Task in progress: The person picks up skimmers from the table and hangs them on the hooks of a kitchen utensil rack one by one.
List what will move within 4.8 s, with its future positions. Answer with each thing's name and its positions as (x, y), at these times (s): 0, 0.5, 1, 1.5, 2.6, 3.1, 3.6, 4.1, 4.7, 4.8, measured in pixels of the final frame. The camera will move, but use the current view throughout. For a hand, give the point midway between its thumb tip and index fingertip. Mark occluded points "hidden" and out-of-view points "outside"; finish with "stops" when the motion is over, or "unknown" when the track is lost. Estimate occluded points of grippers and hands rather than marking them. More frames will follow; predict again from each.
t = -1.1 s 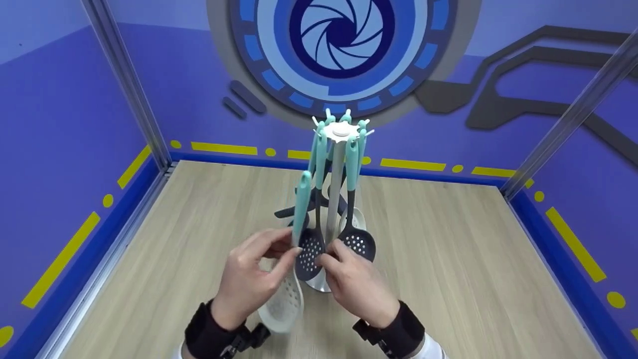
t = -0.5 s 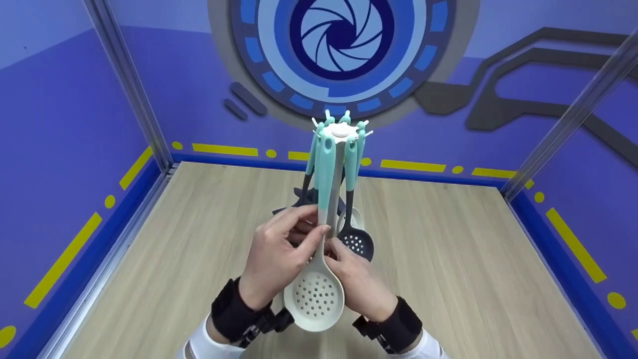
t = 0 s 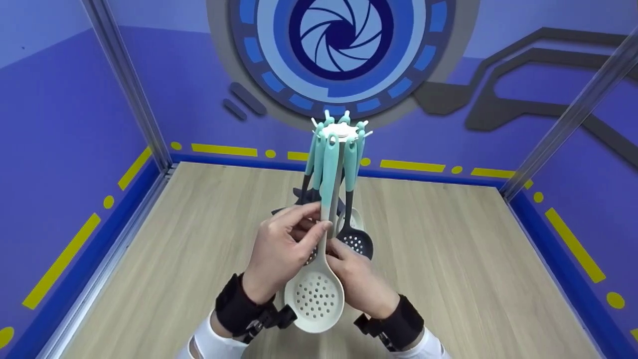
left hand: (332, 220) (332, 218) (334, 216) (336, 217) (327, 237) (322, 231) (322, 228) (320, 228) stops
right hand: (318, 269) (331, 259) (336, 257) (335, 263) (340, 259) (341, 260) (342, 261) (344, 261) (346, 257) (346, 256)

